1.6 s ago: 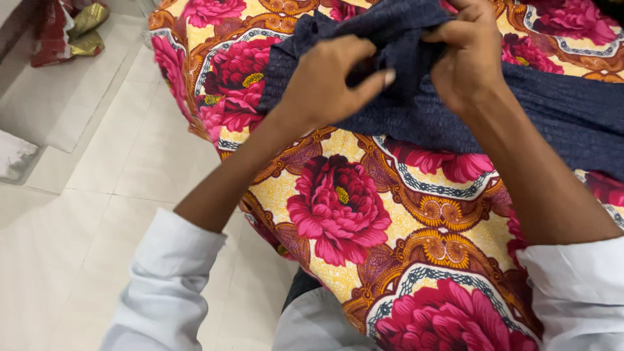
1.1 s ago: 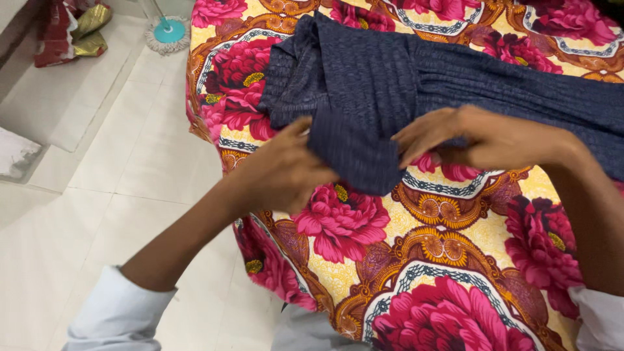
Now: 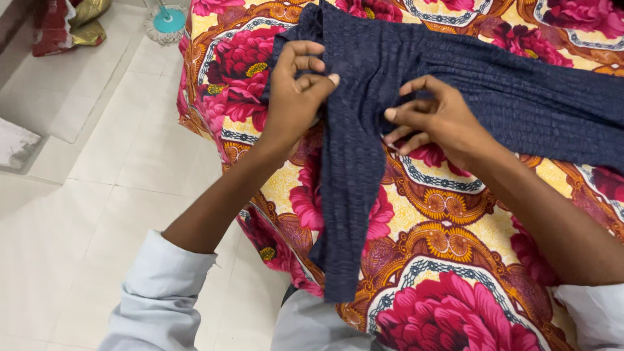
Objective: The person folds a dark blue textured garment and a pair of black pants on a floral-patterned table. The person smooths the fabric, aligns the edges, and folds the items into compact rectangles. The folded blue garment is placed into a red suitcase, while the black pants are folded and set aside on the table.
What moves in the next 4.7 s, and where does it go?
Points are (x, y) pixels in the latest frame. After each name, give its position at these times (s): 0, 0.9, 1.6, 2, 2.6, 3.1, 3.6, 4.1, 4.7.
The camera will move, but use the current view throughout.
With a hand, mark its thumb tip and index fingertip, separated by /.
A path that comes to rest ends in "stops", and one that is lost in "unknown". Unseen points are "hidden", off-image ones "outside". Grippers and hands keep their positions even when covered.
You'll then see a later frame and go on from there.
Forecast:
dark blue textured garment: (409, 83) (405, 88) (408, 94) (417, 87) (450, 89) (454, 87) (455, 75) (471, 88) (458, 84)
left hand: (337, 82)/(322, 49) (310, 83)/(295, 60) (299, 180)/(340, 169) (331, 148)/(349, 142) (349, 11)/(353, 16) (365, 48)/outside (363, 101)/(363, 48) (409, 94)/(404, 44) (621, 119)/(622, 86)
right hand: (395, 112)/(402, 89) (397, 111)/(409, 90) (406, 168)/(387, 150) (402, 141)/(391, 129) (388, 77)/(390, 28) (391, 70)/(380, 43) (369, 107)/(363, 60) (452, 114)/(449, 71) outside

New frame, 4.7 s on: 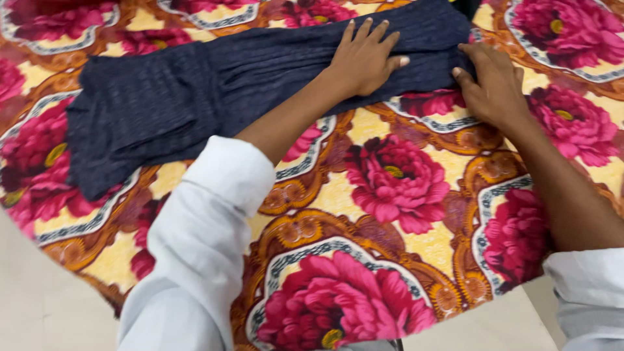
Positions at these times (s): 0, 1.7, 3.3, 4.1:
dark blue textured garment: (273, 83) (256, 92) (225, 97) (161, 102)
left hand: (403, 61)/(395, 33) (299, 17)/(301, 15) unknown
right hand: (457, 72)/(464, 46) (339, 88)/(328, 80) (310, 50)/(301, 23) (63, 159)/(26, 152)

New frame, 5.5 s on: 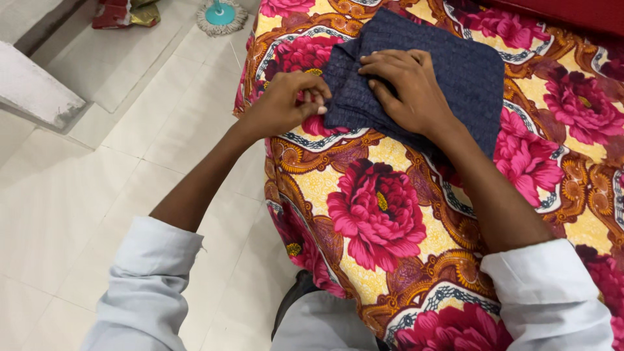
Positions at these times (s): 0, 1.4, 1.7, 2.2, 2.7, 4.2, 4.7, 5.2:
dark blue textured garment: (434, 83) (419, 78) (421, 77) (420, 79) (408, 87) outside outside outside
left hand: (321, 108)/(326, 95) (321, 60)/(318, 51) (336, 45)/(331, 31) (335, 34)/(337, 22) (339, 58)/(328, 32) outside unknown
right hand: (372, 86)/(364, 73) (343, 97)/(333, 87) (343, 98)/(333, 87) (343, 99)/(333, 83) (494, 80)/(505, 83) outside outside outside

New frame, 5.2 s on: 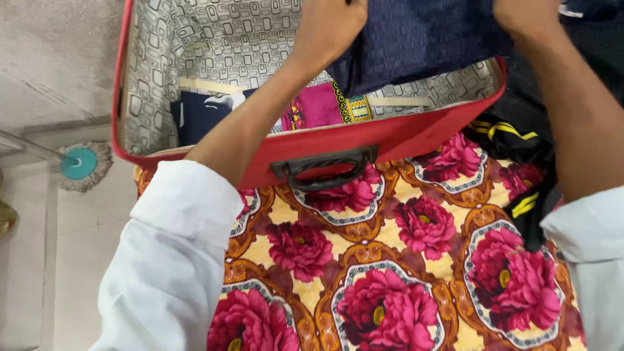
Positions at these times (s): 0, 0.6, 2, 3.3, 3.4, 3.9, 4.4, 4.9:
dark blue textured garment: (424, 37) (406, 106) (368, 81) (368, 81) (368, 81) (368, 81) (368, 81) hidden
black pants: (595, 54) (595, 54) (547, 104) (528, 216) (515, 239) (443, 271) (452, 283) (471, 284)
left hand: outside/(352, 4) (355, 118)/(351, 108) (500, 120)/(527, 71) (498, 277)/(487, 257) (491, 318)/(478, 299) outside/(371, 345) outside/(375, 342) outside
right hand: (498, 5)/outside (449, 87)/(446, 63) (564, 142)/(614, 106) outside/(508, 323) outside outside outside (390, 295)/(399, 264)

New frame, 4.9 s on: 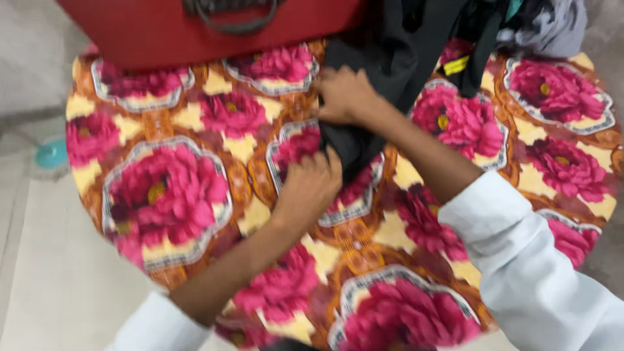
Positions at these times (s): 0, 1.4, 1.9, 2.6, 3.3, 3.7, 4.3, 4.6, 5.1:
black pants: (380, 78) (365, 153) (364, 159) stops
left hand: (324, 174)/(326, 149) (341, 130)/(326, 107) (340, 136)/(328, 109) (339, 134)/(330, 109) (339, 132)/(331, 107) (340, 133)/(332, 108) stops
right hand: (311, 114)/(315, 88) (391, 147)/(394, 123) (388, 154)/(385, 123) stops

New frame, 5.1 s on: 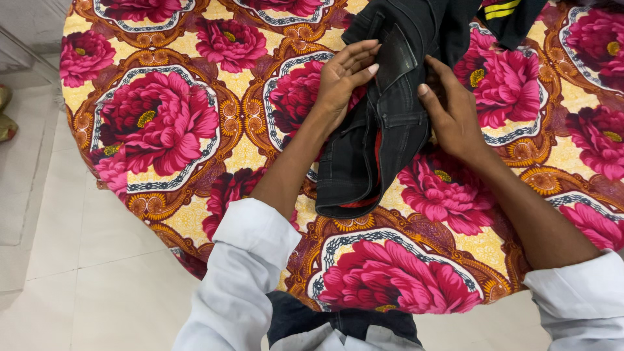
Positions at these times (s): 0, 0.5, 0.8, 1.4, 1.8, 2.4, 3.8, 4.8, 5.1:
left hand: (375, 70)/(374, 42) (375, 72)/(374, 43) (374, 73)/(373, 44) (374, 72)/(374, 43) (373, 74)/(372, 45) (372, 73)/(372, 45) (375, 71)/(374, 42) (374, 72)/(368, 43) (367, 66)/(337, 35)
right hand: (423, 88)/(428, 58) (423, 88)/(429, 58) (422, 91)/(428, 60) (422, 89)/(429, 58) (420, 91)/(428, 59) (419, 92)/(426, 62) (422, 89)/(430, 58) (420, 91)/(429, 59) (399, 88)/(419, 30)

